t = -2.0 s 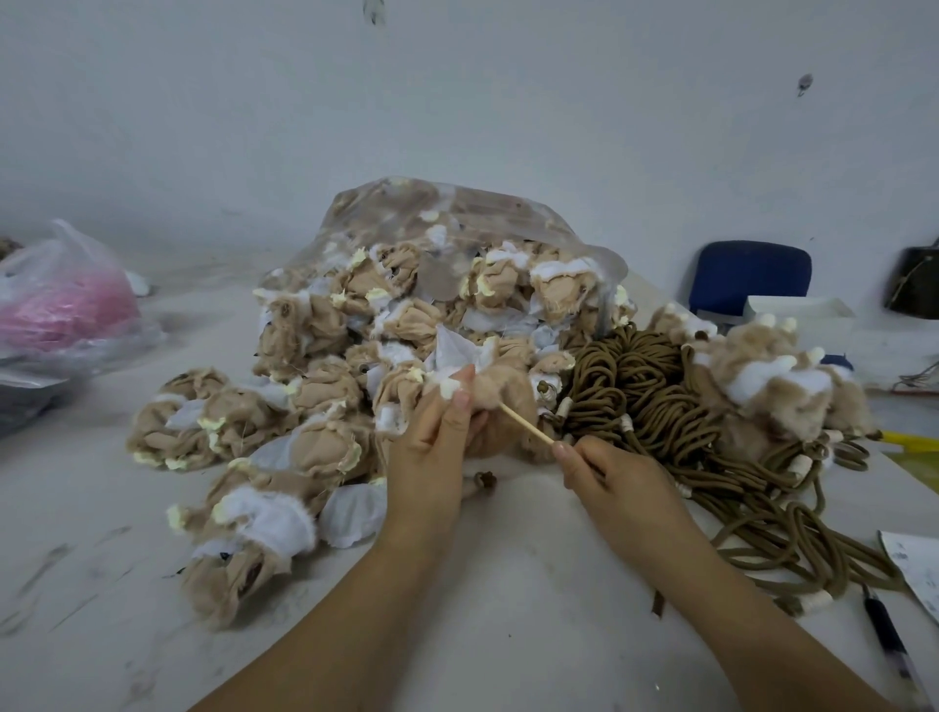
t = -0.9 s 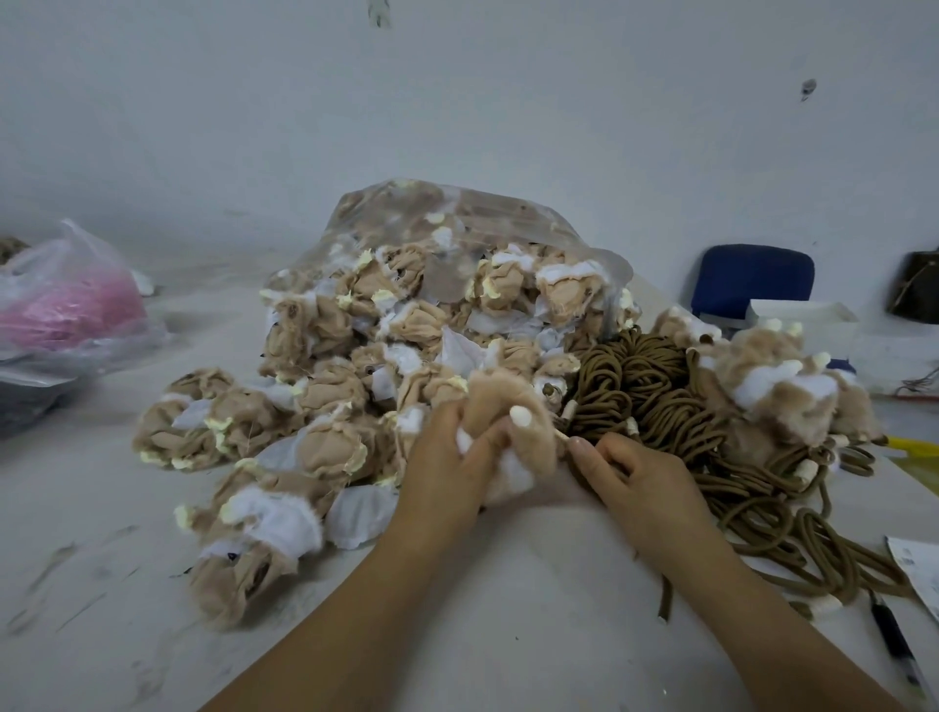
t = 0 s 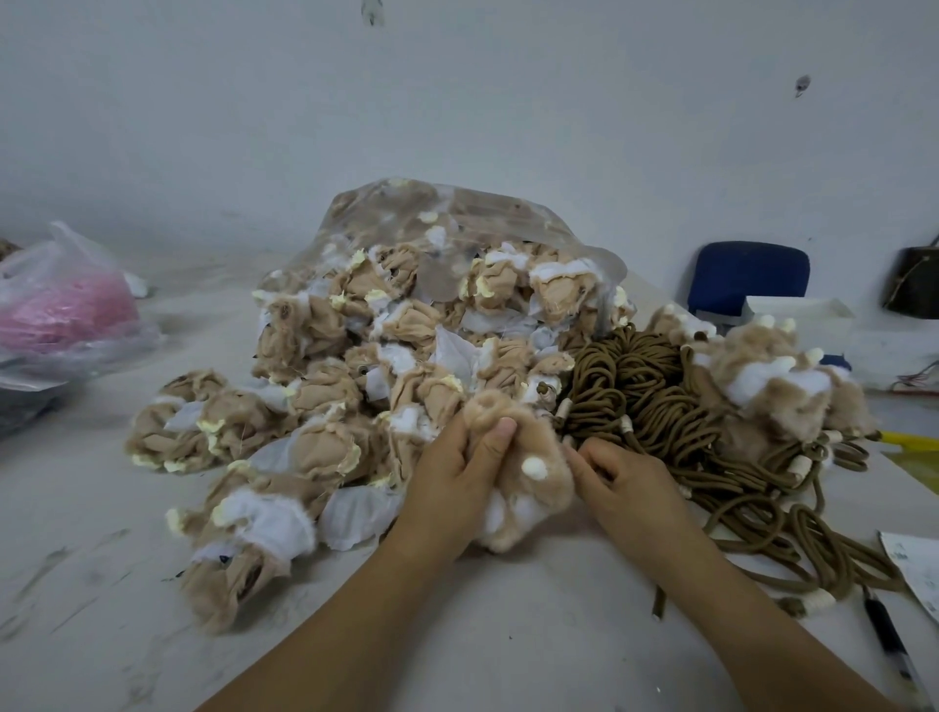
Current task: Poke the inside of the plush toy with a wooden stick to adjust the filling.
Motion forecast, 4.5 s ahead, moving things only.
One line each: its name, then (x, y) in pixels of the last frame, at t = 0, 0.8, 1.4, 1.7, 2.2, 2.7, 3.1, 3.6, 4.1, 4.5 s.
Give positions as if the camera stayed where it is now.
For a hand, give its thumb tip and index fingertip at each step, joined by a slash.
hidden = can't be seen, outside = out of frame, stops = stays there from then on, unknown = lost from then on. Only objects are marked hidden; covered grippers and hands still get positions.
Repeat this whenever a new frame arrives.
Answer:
tan and white plush toy: (514, 473) (535, 490) (518, 480) (539, 495) (518, 491) (520, 475) (504, 473) (528, 487) (527, 486) (541, 428)
left hand: (513, 413)/(527, 408) (524, 430)/(549, 431) (498, 414)/(519, 420) (533, 432)/(551, 458) (488, 412)/(499, 436) (500, 417)/(513, 433) (464, 406)/(488, 412) (517, 424)/(528, 463) (508, 424)/(528, 453) (536, 443)/(517, 421)
right hand: (561, 451)/(597, 493) (555, 467)/(582, 497) (563, 456)/(600, 497) (562, 459)/(585, 497) (554, 458)/(583, 495) (549, 452)/(556, 490) (557, 453)/(582, 495) (552, 451)/(552, 480) (560, 454)/(580, 491) (597, 420)/(599, 470)

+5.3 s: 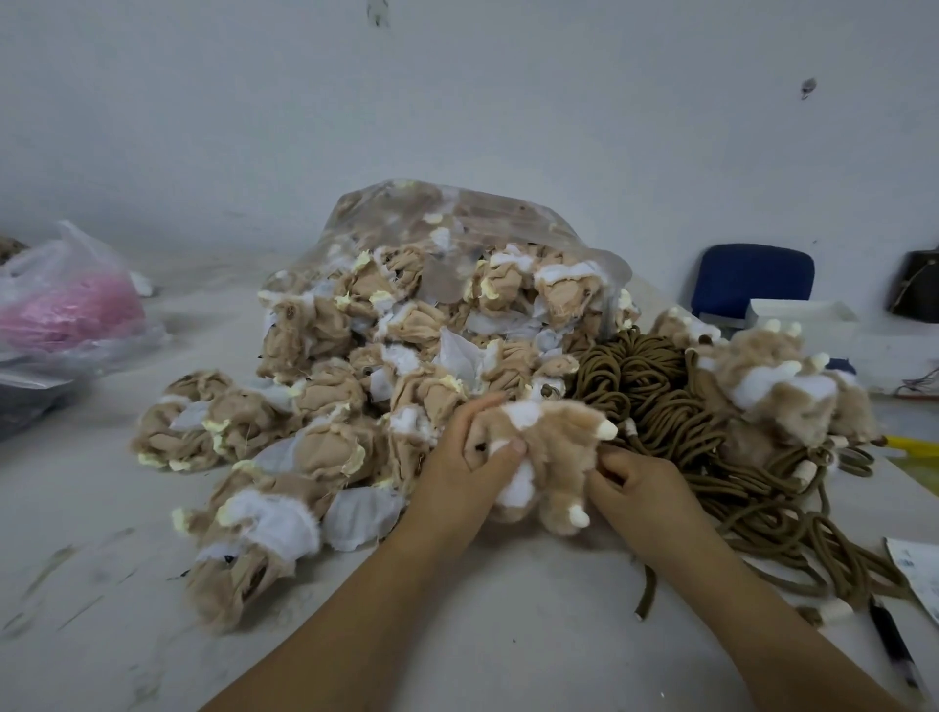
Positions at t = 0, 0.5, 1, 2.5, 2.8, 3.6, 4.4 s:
tan and white plush toy: (543, 462) (545, 464) (531, 453) (508, 449) (510, 453) (513, 451) (530, 460)
left hand: (525, 440)/(516, 398) (504, 417)/(519, 431) (480, 395)/(505, 405) (487, 399)/(485, 390) (490, 398)/(496, 390) (483, 393)/(502, 409) (517, 415)/(543, 429)
right hand: (580, 471)/(589, 501) (587, 465)/(606, 499) (578, 453)/(606, 495) (554, 459)/(588, 501) (563, 461)/(586, 498) (549, 456)/(581, 502) (554, 466)/(571, 505)

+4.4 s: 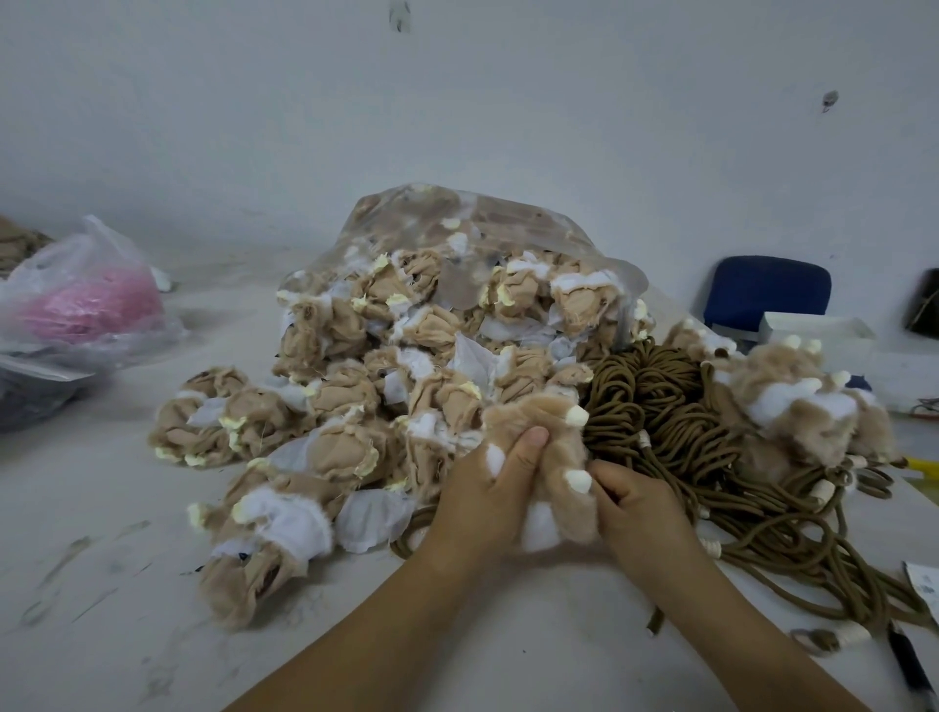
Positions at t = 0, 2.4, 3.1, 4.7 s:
tan and white plush toy: (546, 470) (545, 463) (523, 447) (548, 468)
left hand: (534, 424)/(560, 439) (538, 420)/(554, 430) (502, 403)/(499, 422) (527, 412)/(551, 425)
right hand: (567, 476)/(584, 516) (555, 474)/(548, 502) (568, 464)/(590, 516) (557, 475)/(558, 505)

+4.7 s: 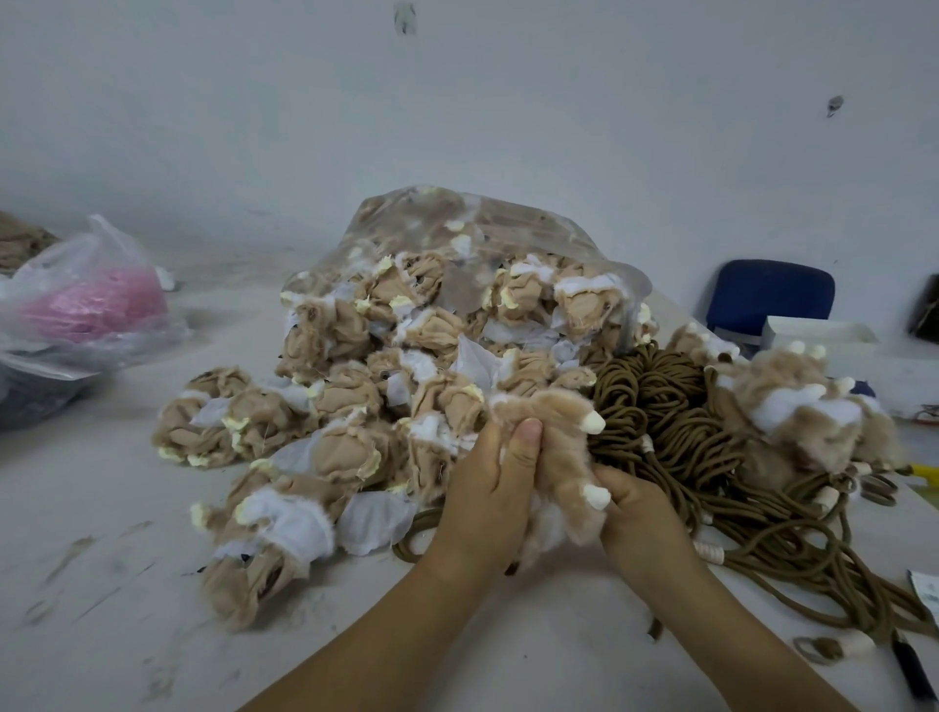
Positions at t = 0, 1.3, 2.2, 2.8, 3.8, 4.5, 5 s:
tan and white plush toy: (552, 473) (546, 479) (564, 485) (541, 477) (551, 485) (560, 492) (550, 482)
left hand: (531, 416)/(555, 429) (511, 410)/(537, 429) (547, 437)/(558, 463) (502, 413)/(519, 440) (509, 421)/(544, 444) (539, 430)/(561, 455) (511, 418)/(524, 458)
right hand: (559, 479)/(560, 509) (574, 468)/(621, 517) (568, 484)/(570, 510) (582, 467)/(580, 490) (585, 470)/(585, 489) (588, 481)/(582, 485) (580, 471)/(587, 503)

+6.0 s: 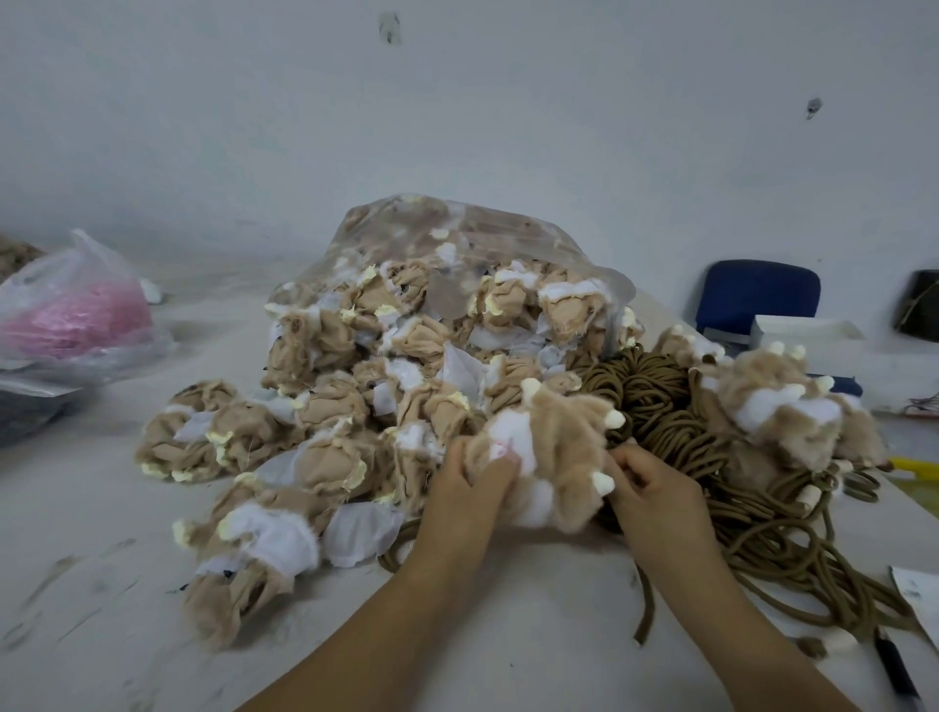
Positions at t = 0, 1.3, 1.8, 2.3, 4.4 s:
tan and white plush toy: (549, 458) (535, 426) (540, 421) (550, 422) (502, 464)
left hand: (511, 456)/(506, 444) (546, 457)/(514, 403) (511, 447)/(516, 397) (548, 457)/(560, 408) (438, 428)/(459, 426)
right hand: (594, 455)/(593, 484) (571, 469)/(589, 495) (577, 468)/(590, 503) (569, 458)/(575, 510) (533, 488)/(545, 520)

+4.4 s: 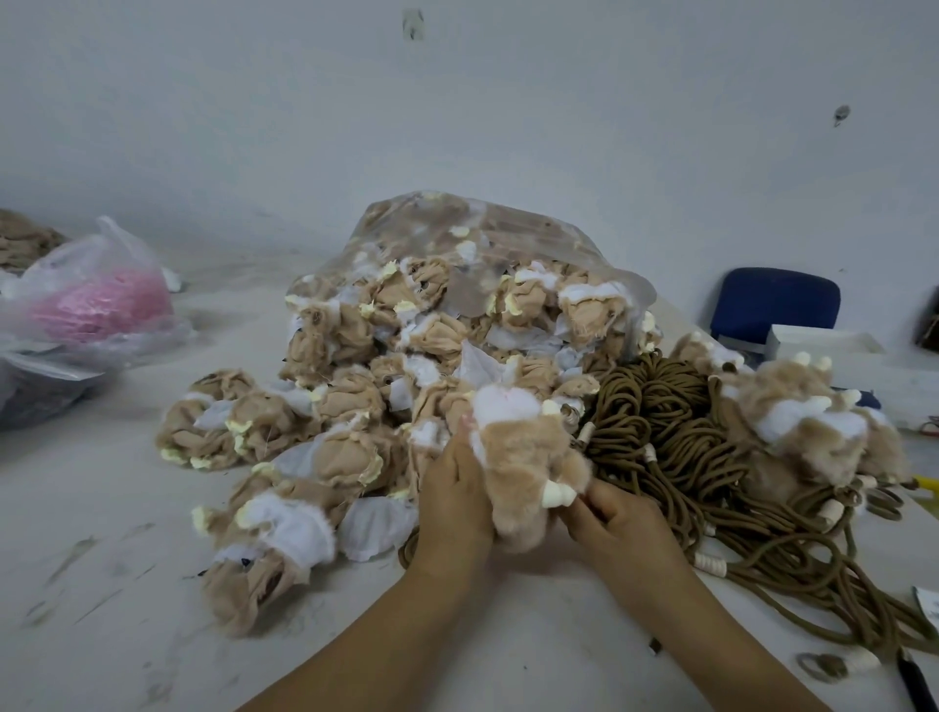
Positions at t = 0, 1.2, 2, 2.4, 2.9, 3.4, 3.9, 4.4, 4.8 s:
tan and white plush toy: (519, 464) (523, 464) (533, 478) (545, 483) (557, 481) (537, 476) stops
left hand: (456, 425)/(476, 424) (471, 438)/(494, 447) (500, 467)/(508, 466) (509, 440)/(519, 450) (530, 471)/(517, 474) (506, 446)/(496, 463) (514, 445)/(509, 455) (506, 441)/(511, 440) (504, 441)/(511, 441)
right hand: (550, 490)/(561, 522) (552, 493)/(558, 525) (560, 487)/(605, 534) (577, 483)/(589, 515) (595, 491)/(625, 510) (595, 480)/(630, 513) (594, 480)/(625, 515) (598, 479)/(622, 515) (592, 485)/(628, 516)

